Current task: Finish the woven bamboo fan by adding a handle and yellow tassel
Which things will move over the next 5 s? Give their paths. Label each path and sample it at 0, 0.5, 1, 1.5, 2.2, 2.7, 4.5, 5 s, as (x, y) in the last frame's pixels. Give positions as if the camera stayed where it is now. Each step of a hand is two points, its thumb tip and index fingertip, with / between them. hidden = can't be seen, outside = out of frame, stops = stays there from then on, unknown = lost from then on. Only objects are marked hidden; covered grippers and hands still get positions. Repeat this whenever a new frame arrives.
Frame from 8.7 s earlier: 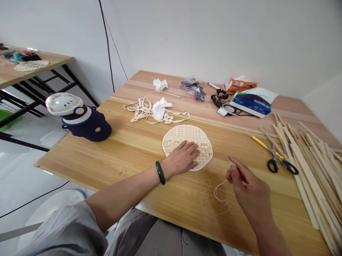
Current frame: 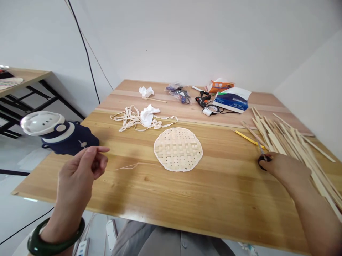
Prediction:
black-handled scissors: (262, 153) (209, 162) (214, 171) (214, 177) (210, 185) (198, 189) (279, 162) (298, 167)
thin cream thread: (136, 164) (123, 164) (123, 164) (133, 164) (137, 163) (134, 163) stops
left hand: (96, 147)/(107, 151) (152, 163)/(156, 160) (183, 166)/(184, 169) (183, 166)/(185, 168) (178, 162)/(178, 166) (171, 175)/(172, 177) (156, 174)/(155, 175) (156, 173)/(158, 174)
right hand: (261, 160)/(263, 160) (211, 165)/(208, 165) (222, 171)/(205, 171) (219, 176)/(208, 181) (215, 185)/(205, 194) (206, 187)/(197, 199) (273, 167)/(276, 169) (294, 170)/(298, 179)

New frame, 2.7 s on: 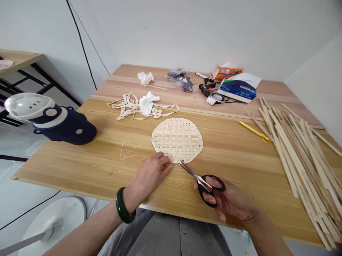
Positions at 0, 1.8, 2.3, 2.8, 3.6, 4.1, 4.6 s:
black-handled scissors: (199, 180) (279, 156) (303, 160) (297, 161) stops
thin cream thread: (130, 151) (132, 151) (130, 149) (124, 151) (140, 156) (148, 151) (131, 146)
left hand: (170, 164)/(171, 167) (154, 163)/(154, 164) (154, 162)/(156, 163) (164, 167)/(169, 170) (125, 149)/(129, 147) (130, 148)/(134, 151) (127, 148)/(130, 150)
right hand: (206, 178)/(195, 188) (276, 160)/(279, 161) (298, 163)/(301, 171) unknown

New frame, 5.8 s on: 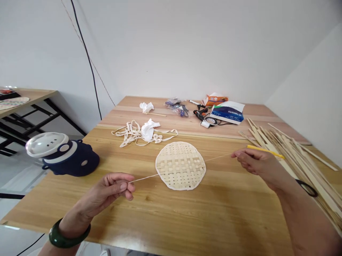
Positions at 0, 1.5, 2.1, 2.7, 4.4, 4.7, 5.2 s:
round woven bamboo fan: (181, 166) (224, 152) (198, 142) (190, 146) (160, 162) (166, 135) (168, 132)
thin cream thread: (182, 167) (136, 165) (125, 161) stops
yellow tassel: (265, 151) (265, 151) (265, 151) (265, 151) (254, 141) (217, 151) (189, 157)
flat wooden fan handle: (248, 139) (248, 139) (248, 139) (248, 139) (244, 137) (211, 141) (179, 149)
left hand: (128, 186)/(132, 179) (111, 180)/(113, 177) unknown
right hand: (232, 152)/(229, 157) (259, 147)/(251, 147) (226, 147)/(223, 147) (205, 146)/(200, 144) (249, 142)/(250, 142) (210, 149)/(208, 149) (183, 159)/(182, 162)

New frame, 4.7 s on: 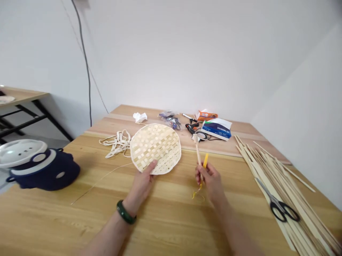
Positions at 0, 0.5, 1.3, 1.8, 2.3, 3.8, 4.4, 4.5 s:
round woven bamboo fan: (156, 149) (158, 145) (175, 170) stops
yellow tassel: (204, 168) (175, 172) (220, 197) (206, 206) (200, 197) hidden (184, 206) (181, 209)
flat wooden fan handle: (199, 156) (167, 163) (191, 181) stops
left hand: (158, 160)/(153, 152) (161, 156)/(153, 147) (165, 192)/(164, 199) (194, 229)/(193, 240) (186, 222)/(182, 239) unknown
right hand: (197, 165)/(196, 165) (170, 175)/(169, 178) (214, 191)/(209, 192) (206, 196)/(198, 195) (190, 205)/(184, 205) (237, 151)/(233, 153) (148, 228)/(143, 215) (151, 228)/(147, 216)

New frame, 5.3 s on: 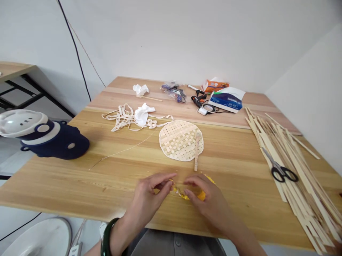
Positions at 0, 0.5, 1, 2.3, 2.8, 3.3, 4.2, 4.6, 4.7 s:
round woven bamboo fan: (181, 140) (181, 140) (181, 140) (183, 140) (183, 138) (179, 129) (177, 124) (184, 128) (183, 129)
yellow tassel: (206, 186) (210, 190) (210, 189) (227, 193) (227, 192) (217, 191) (217, 188) (216, 186) (216, 184)
flat wooden fan handle: (197, 151) (197, 151) (197, 151) (195, 151) (196, 149) (180, 146) (176, 160) (177, 163) (183, 165)
left hand: (172, 182)/(177, 176) (174, 183)/(180, 177) (173, 181)/(180, 175) (168, 142)/(169, 140) (180, 145)/(180, 143) (177, 140)/(177, 136) (176, 139)/(174, 133) (177, 139)/(177, 134) (174, 137)/(175, 132)
right hand: (184, 191)/(182, 187) (175, 185)/(175, 192) (176, 183)/(174, 186) (196, 167)/(197, 169) (197, 166)/(198, 168) (179, 164)/(180, 167) (176, 164)/(178, 165) (176, 158)/(177, 166) (183, 159)/(183, 169)

